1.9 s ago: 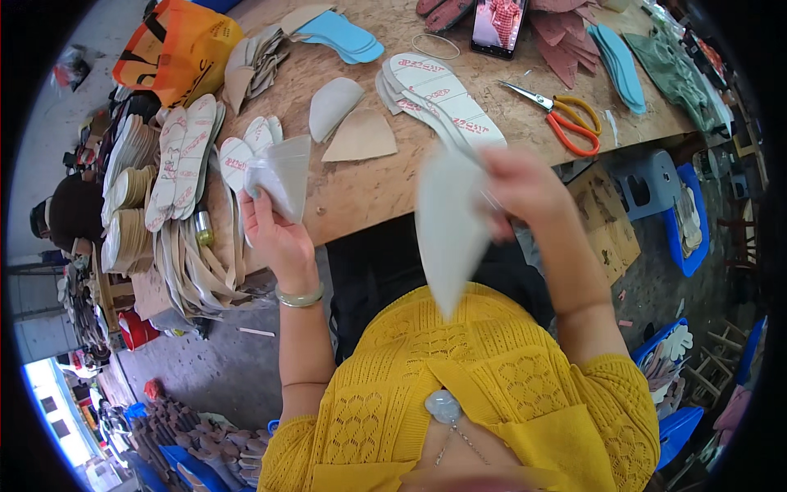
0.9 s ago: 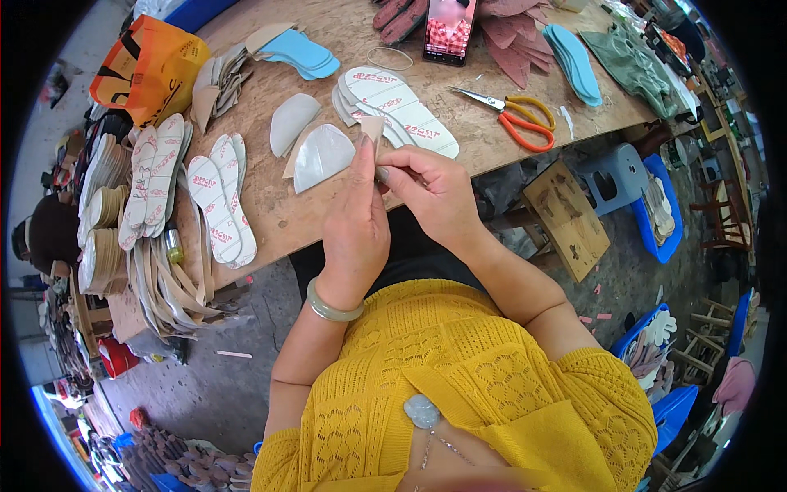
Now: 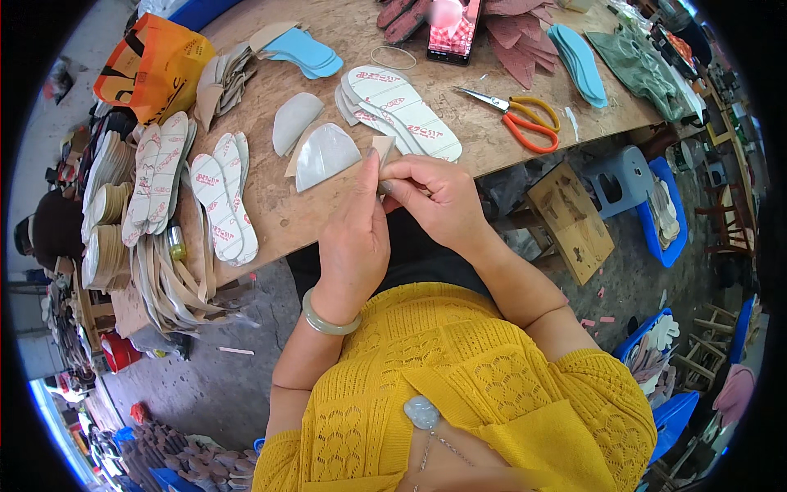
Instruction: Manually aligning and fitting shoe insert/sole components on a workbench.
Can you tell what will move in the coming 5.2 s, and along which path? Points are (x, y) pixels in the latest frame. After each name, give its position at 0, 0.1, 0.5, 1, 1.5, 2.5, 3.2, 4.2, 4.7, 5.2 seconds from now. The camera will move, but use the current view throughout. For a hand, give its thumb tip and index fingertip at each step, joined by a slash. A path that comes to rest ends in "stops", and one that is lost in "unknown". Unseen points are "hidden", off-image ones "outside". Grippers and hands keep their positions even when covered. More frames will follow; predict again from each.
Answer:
beige half-round toe piece: (382, 155) (385, 158) (382, 165) (375, 173) (364, 180) (257, 292) (268, 258) (382, 203) (379, 172) (358, 187)
blue insole with white printed backing: (216, 207) (216, 207) (216, 207) (216, 207) (216, 207) (209, 205) (207, 203) (418, 152) (454, 198) (412, 210)
left hand: (365, 196)/(374, 151) (372, 197)/(375, 154) (367, 175)/(378, 155) (352, 173)/(373, 168) (351, 181)/(365, 158) (238, 301)/(263, 281) (259, 264)/(266, 242) (348, 191)/(378, 169) (348, 155)/(378, 127) (342, 155)/(368, 120)
right hand: (390, 181)/(380, 178) (388, 184)/(379, 179) (387, 180)/(381, 179) (383, 193)/(379, 187) (392, 205)/(390, 207) (226, 243)/(214, 200) (201, 194)/(200, 162) (444, 171)/(439, 139) (479, 215)/(471, 191) (442, 225)/(434, 204)

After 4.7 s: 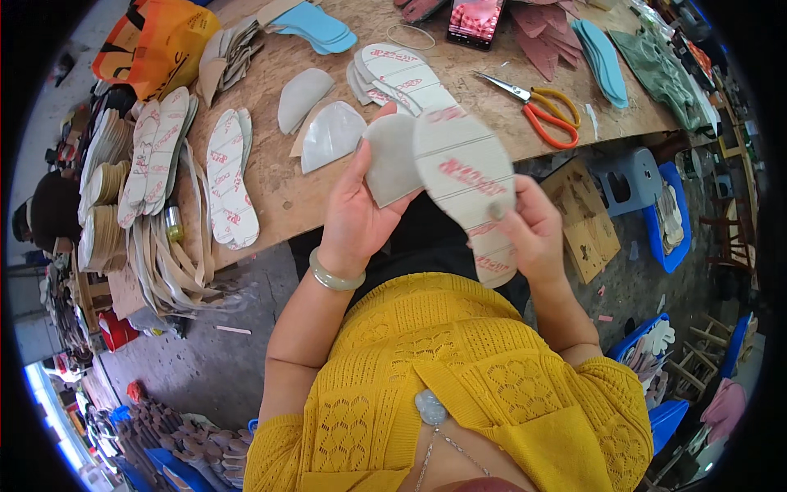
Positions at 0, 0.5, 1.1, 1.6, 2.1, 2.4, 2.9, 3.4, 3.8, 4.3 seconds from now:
beige half-round toe piece: (392, 157) (369, 173) (369, 176) (362, 157) (341, 166) (296, 167) hidden hidden hidden hidden
blue insole with white printed backing: (471, 191) (424, 202) (427, 200) (422, 203) (410, 208) (365, 193) (430, 83) (408, 77) (411, 87) (413, 100)
left hand: (360, 138)/(393, 109) (353, 137)/(384, 101) (355, 140)/(387, 104) (383, 163)/(401, 124) (368, 179)/(369, 138) (319, 175)/(309, 141) (370, 314)/(376, 251) outside outside outside
right hand: (496, 209)/(488, 184) (456, 218)/(448, 194) (455, 214)/(448, 193) (445, 219)/(442, 197) (436, 226)/(436, 197) (416, 254)/(400, 214) (448, 128)/(454, 89) (438, 125)/(434, 91) (437, 137)/(430, 104) (286, 243)/(267, 202)

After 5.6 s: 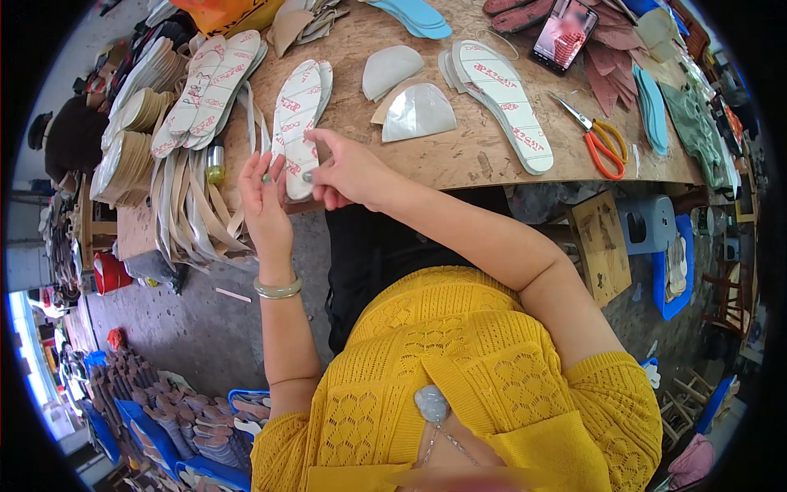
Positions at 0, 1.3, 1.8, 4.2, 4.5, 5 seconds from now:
beige half-round toe piece: (418, 113) (418, 113) (431, 114) (485, 149) (472, 159) (500, 163)
blue insole with white printed backing: (296, 127) (540, 117) (507, 112) (518, 106) (514, 117) (522, 116)
left hand: (267, 177)/(258, 153) (404, 117)/(388, 112) (404, 117)/(389, 110) (468, 143)/(480, 133) (455, 136)/(478, 130) (495, 171)/(501, 143)
right hand: (313, 177)/(310, 139) (505, 151)/(502, 110) (479, 149)/(482, 110) (487, 162)/(498, 111) (482, 167)/(487, 117) (496, 168)/(515, 121)

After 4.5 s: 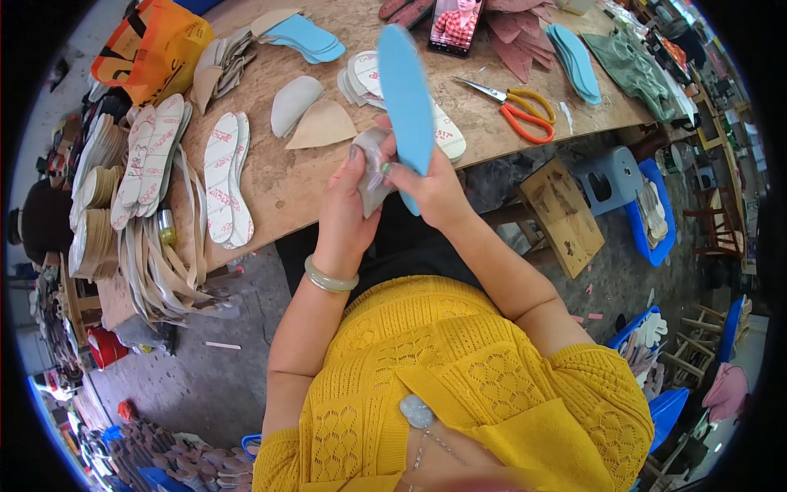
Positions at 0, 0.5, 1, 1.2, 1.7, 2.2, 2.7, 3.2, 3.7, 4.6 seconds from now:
beige half-round toe piece: (373, 166) (401, 161) (350, 151) (370, 150) (401, 166) (422, 174) (428, 197) (422, 200) (425, 203) (410, 199)
blue insole with white printed backing: (407, 113) (413, 110) (534, 124) (537, 126) (472, 122) (459, 93) (491, 123) (464, 121) (481, 123) (472, 136)
left hand: (354, 149)/(380, 136) (401, 170)/(405, 142) (326, 144)/(343, 131) (350, 138)/(372, 123) (377, 158)/(411, 141) (410, 165)/(425, 149) (406, 176)/(411, 176) (413, 188)/(418, 181) (412, 190)/(416, 189) (392, 183)/(399, 186)
right hand: (386, 171)/(381, 121) (400, 168)/(409, 116) (516, 168)/(532, 127) (525, 169)/(555, 128) (472, 135)/(438, 109) (449, 157)/(457, 101) (454, 173)/(462, 142) (446, 181)/(455, 119) (447, 181)/(452, 152) (444, 193)/(441, 174)

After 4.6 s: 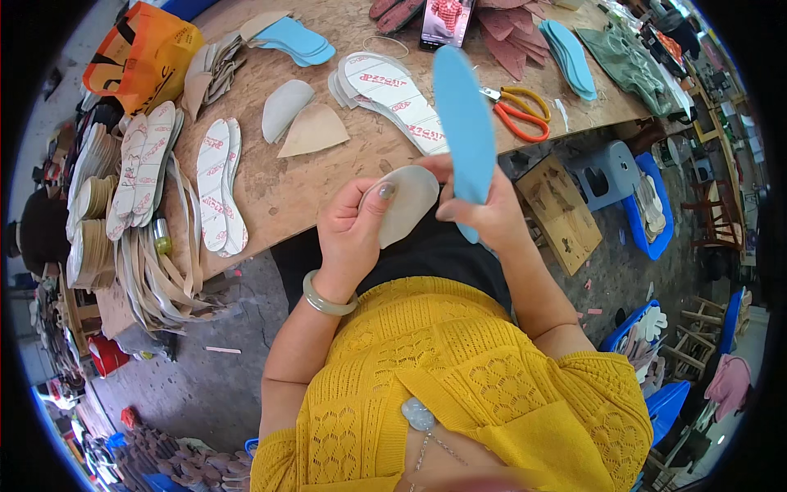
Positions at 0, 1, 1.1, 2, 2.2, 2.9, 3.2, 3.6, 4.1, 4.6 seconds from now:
beige half-round toe piece: (403, 203) (376, 185) (377, 191) (373, 199) (380, 196) (372, 150) (360, 163) (359, 170) (353, 171) (353, 165)
blue insole with white printed backing: (466, 138) (409, 107) (391, 111) (366, 124) (382, 112) (429, 165) (408, 183) (406, 186) (397, 185) (397, 180)
left hand: (385, 188)/(392, 190) (342, 172)/(356, 175) (341, 179)/(356, 179) (336, 181)/(373, 167) (344, 179)/(379, 167) (341, 133)/(376, 111) (343, 135)/(379, 109) (337, 140)/(380, 113) (334, 144)/(376, 127) (315, 145)/(377, 128)
right hand: (438, 197)/(435, 177) (404, 179)/(408, 118) (393, 187)/(397, 116) (390, 183)/(386, 116) (401, 175)/(393, 113) (444, 228)/(448, 165) (424, 241)/(427, 191) (423, 242)/(426, 194) (423, 240)/(420, 194) (420, 235)/(416, 189)

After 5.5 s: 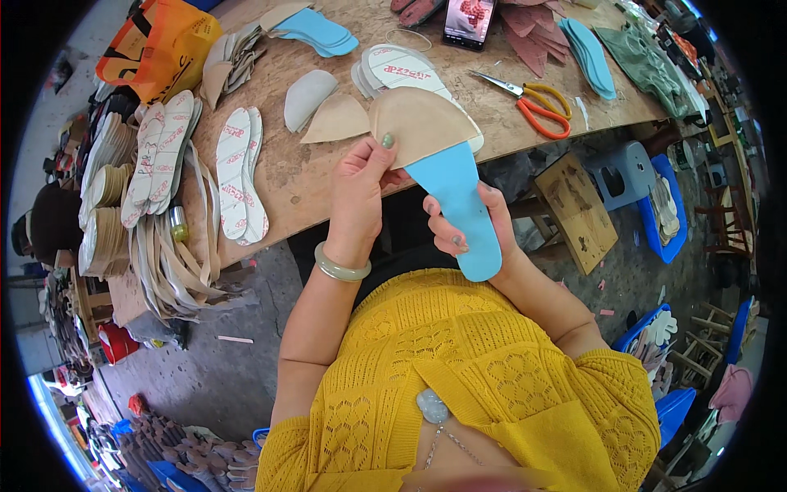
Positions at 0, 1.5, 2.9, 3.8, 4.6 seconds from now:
blue insole with white printed backing: (450, 184) (422, 78) (436, 95) stops
blue insole with white printed backing: (234, 172) (234, 172) (231, 170) (376, 106) (500, 141)
left hand: (388, 141)/(398, 145) (209, 209)/(200, 198) (228, 199)/(220, 175) (290, 133)/(277, 111) (346, 145)/(345, 138)
right hand: (487, 177)/(438, 198) (426, 100)/(433, 70) (275, 262)/(249, 223) (376, 165)/(361, 134) (503, 185)/(480, 143)

